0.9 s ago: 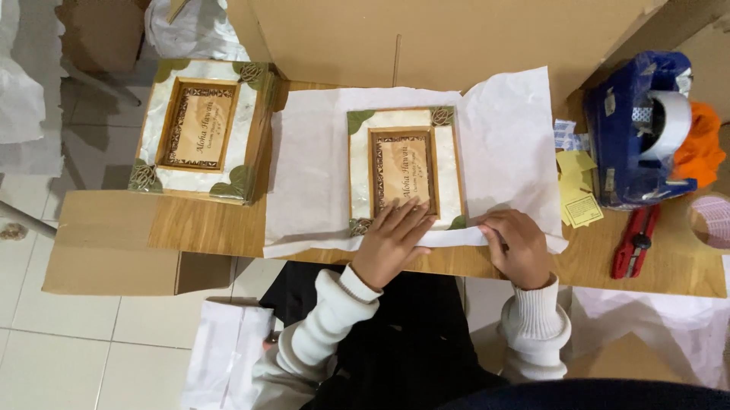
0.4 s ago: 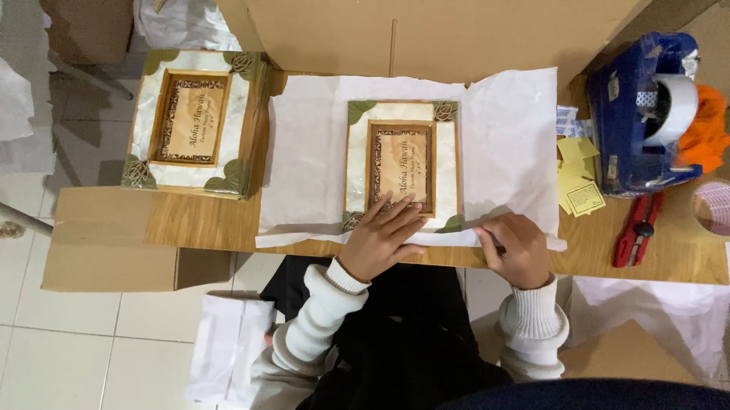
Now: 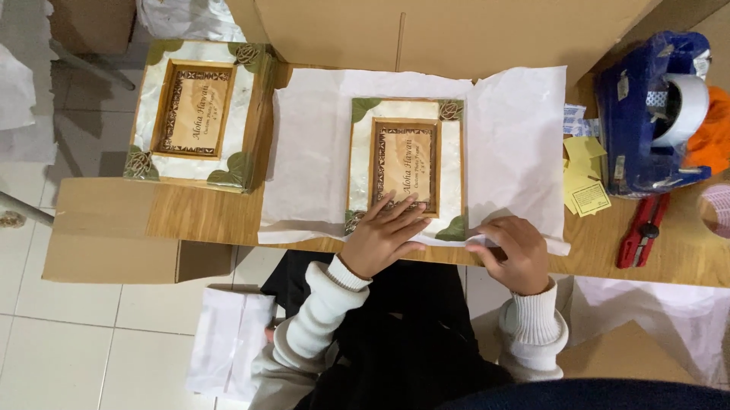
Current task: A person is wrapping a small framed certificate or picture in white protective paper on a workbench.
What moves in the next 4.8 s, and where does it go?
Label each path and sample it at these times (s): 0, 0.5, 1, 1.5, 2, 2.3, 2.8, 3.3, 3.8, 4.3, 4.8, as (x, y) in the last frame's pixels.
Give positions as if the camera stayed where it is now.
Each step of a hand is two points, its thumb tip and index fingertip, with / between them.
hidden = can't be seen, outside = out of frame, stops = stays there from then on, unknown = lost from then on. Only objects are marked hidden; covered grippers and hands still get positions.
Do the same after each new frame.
left hand: (429, 248)/(430, 221) (368, 247)/(355, 232) (310, 236)/(302, 238) (290, 233)/(287, 235) (288, 227)/(276, 233) (283, 227)/(266, 246) (304, 261)/(277, 253) (354, 255)/(341, 231) (301, 253)/(292, 238) (314, 252)/(304, 235) (309, 254)/(288, 235)
right hand: (466, 239)/(479, 231) (465, 234)/(478, 233) (499, 237)/(509, 232) (545, 244)/(540, 235) (547, 232)/(559, 246) (542, 231)/(564, 248) (540, 230)/(558, 228) stops

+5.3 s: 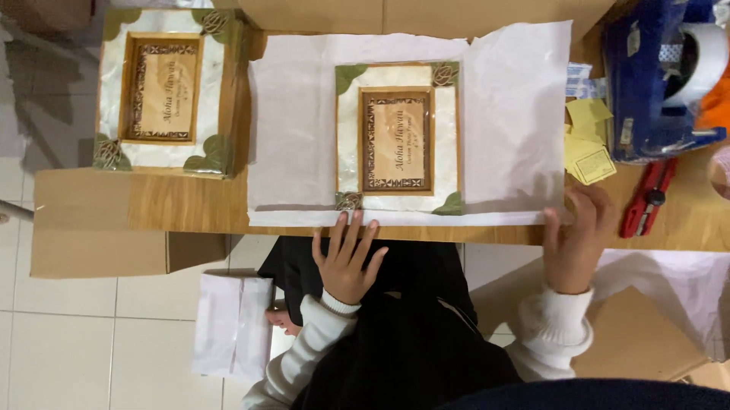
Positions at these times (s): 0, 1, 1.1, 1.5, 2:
right hand: (549, 207)/(568, 189) (476, 232)/(493, 211) (474, 230)/(496, 206) (489, 237)/(506, 211) (516, 236)/(538, 213)

